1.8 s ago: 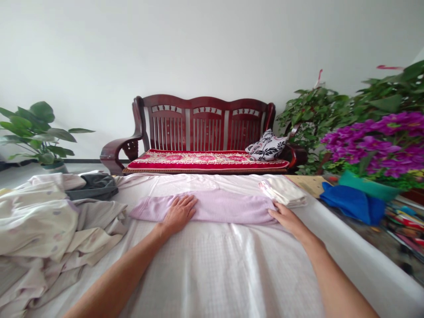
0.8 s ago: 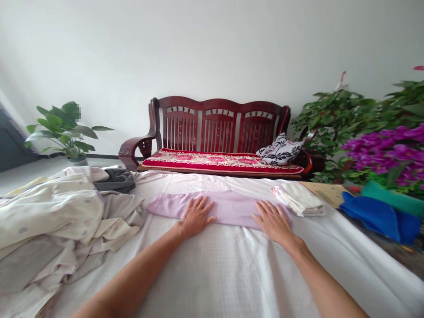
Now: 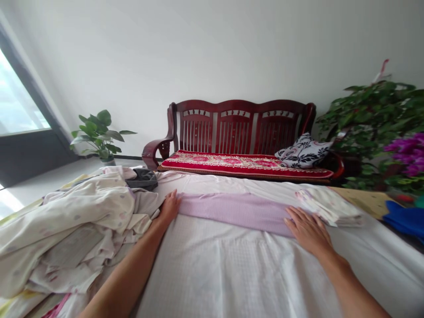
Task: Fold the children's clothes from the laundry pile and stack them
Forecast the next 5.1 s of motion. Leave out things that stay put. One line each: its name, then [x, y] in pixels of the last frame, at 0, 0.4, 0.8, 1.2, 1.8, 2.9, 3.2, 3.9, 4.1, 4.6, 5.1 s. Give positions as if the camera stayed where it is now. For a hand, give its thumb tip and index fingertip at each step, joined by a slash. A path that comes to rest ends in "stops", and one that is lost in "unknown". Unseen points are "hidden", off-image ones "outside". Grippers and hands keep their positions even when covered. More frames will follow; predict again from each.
lilac children's garment: [232, 211] [232, 210] [231, 209] [234, 210] [237, 210] [241, 211] [237, 210] [234, 211] [236, 210] [260, 213] [276, 212]
left hand: [180, 197]/[178, 191] [177, 194]/[178, 195] [175, 195]/[178, 194] [206, 197]/[211, 195] [206, 205]/[205, 196] [234, 214]/[232, 200] [211, 206]/[210, 196] unknown
right hand: [289, 220]/[286, 209] [289, 220]/[285, 209] [289, 220]/[285, 209] [284, 218]/[282, 207] [306, 216]/[300, 210] [290, 217]/[287, 206] [291, 222]/[285, 215] [288, 220]/[285, 211] [288, 220]/[285, 211] [288, 216]/[281, 210] [258, 212]/[258, 202]

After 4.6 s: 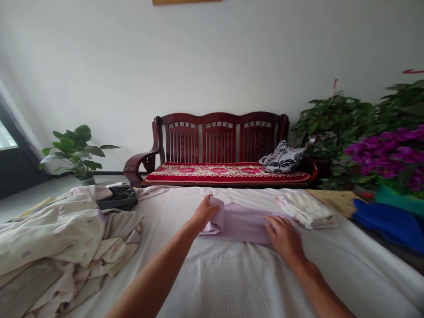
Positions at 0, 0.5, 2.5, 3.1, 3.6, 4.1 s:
lilac children's garment: [242, 223] [255, 221] [255, 223] [222, 223] stops
left hand: [222, 207]/[214, 195] [237, 209]/[238, 208] [226, 207]/[226, 211] [193, 212]/[195, 204] [211, 237]/[211, 219] [214, 242]/[211, 214]
right hand: [267, 223]/[262, 218] [237, 223]/[239, 211] [282, 221]/[280, 219] [259, 214]/[259, 219] [253, 219]/[250, 218] [232, 205]/[233, 207]

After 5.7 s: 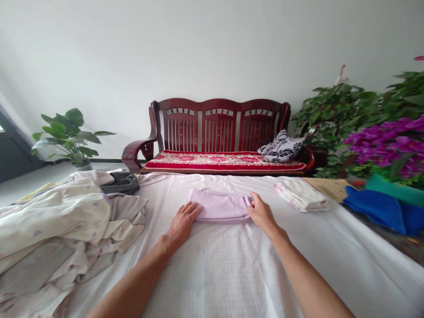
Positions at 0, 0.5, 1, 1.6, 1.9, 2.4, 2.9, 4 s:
lilac children's garment: [221, 206] [222, 206] [222, 206] [219, 207] [219, 204] [229, 205] [234, 201] [238, 202]
left hand: [188, 217]/[202, 207] [198, 216]/[206, 212] [209, 213]/[208, 199] [196, 202]/[192, 200] [202, 196]/[202, 196] [233, 193]/[230, 189] [230, 196]/[232, 189] [233, 198]/[230, 196]
right hand: [251, 207]/[249, 193] [255, 203]/[251, 195] [236, 210]/[237, 198] [219, 211]/[217, 198] [218, 212]/[216, 201] [240, 192]/[231, 189] [240, 201]/[239, 189] [244, 208]/[245, 200]

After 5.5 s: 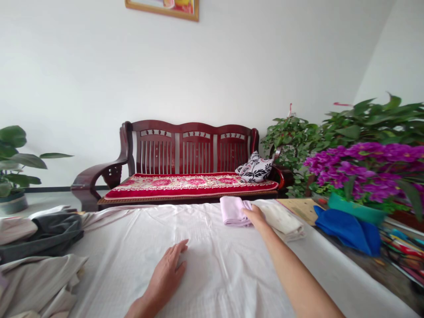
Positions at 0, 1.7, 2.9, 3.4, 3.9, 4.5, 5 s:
cream patterned shirt with purple collar: outside outside outside outside outside [140, 300] outside
left hand: [181, 264]/[188, 243] [184, 263]/[194, 250] [8, 301]/outside outside outside outside outside

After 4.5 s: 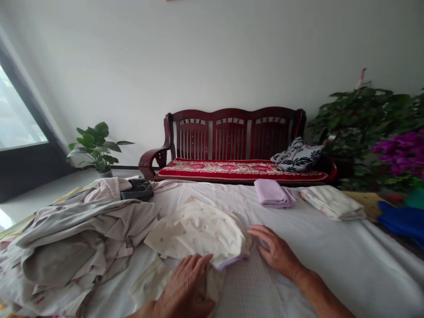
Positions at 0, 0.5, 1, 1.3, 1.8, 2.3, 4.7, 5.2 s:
lilac children's garment: [273, 193] [273, 193] [273, 193] [273, 193] [273, 193] [273, 193] [278, 180] [278, 188]
cream patterned shirt with purple collar: [195, 238] [205, 250] [236, 248] [232, 244] [247, 222] [232, 250] [232, 237] [232, 237]
left hand: [205, 304]/[214, 262] [215, 242]/[212, 248] [225, 210]/[230, 207] [218, 205]/[223, 201] [175, 165]/[170, 168] [199, 201]/[199, 196] [206, 231]/[210, 218] [205, 231]/[209, 219]
right hand: [261, 246]/[247, 233] [245, 251]/[240, 229] [242, 238]/[241, 225] [261, 220]/[258, 225] [329, 173]/[321, 171] [269, 213]/[266, 205] [293, 176]/[293, 176] [289, 180]/[289, 181]

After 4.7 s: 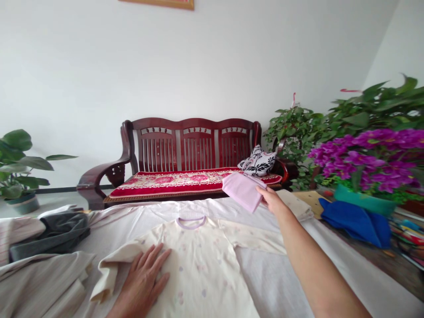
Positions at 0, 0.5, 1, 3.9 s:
lilac children's garment: [243, 191] [244, 198] hidden [246, 206]
cream patterned shirt with purple collar: [199, 269] [199, 269] [199, 269] [199, 288]
left hand: [164, 272]/[171, 251] [164, 272]/[171, 252] [163, 272]/[171, 252] outside/[138, 302]

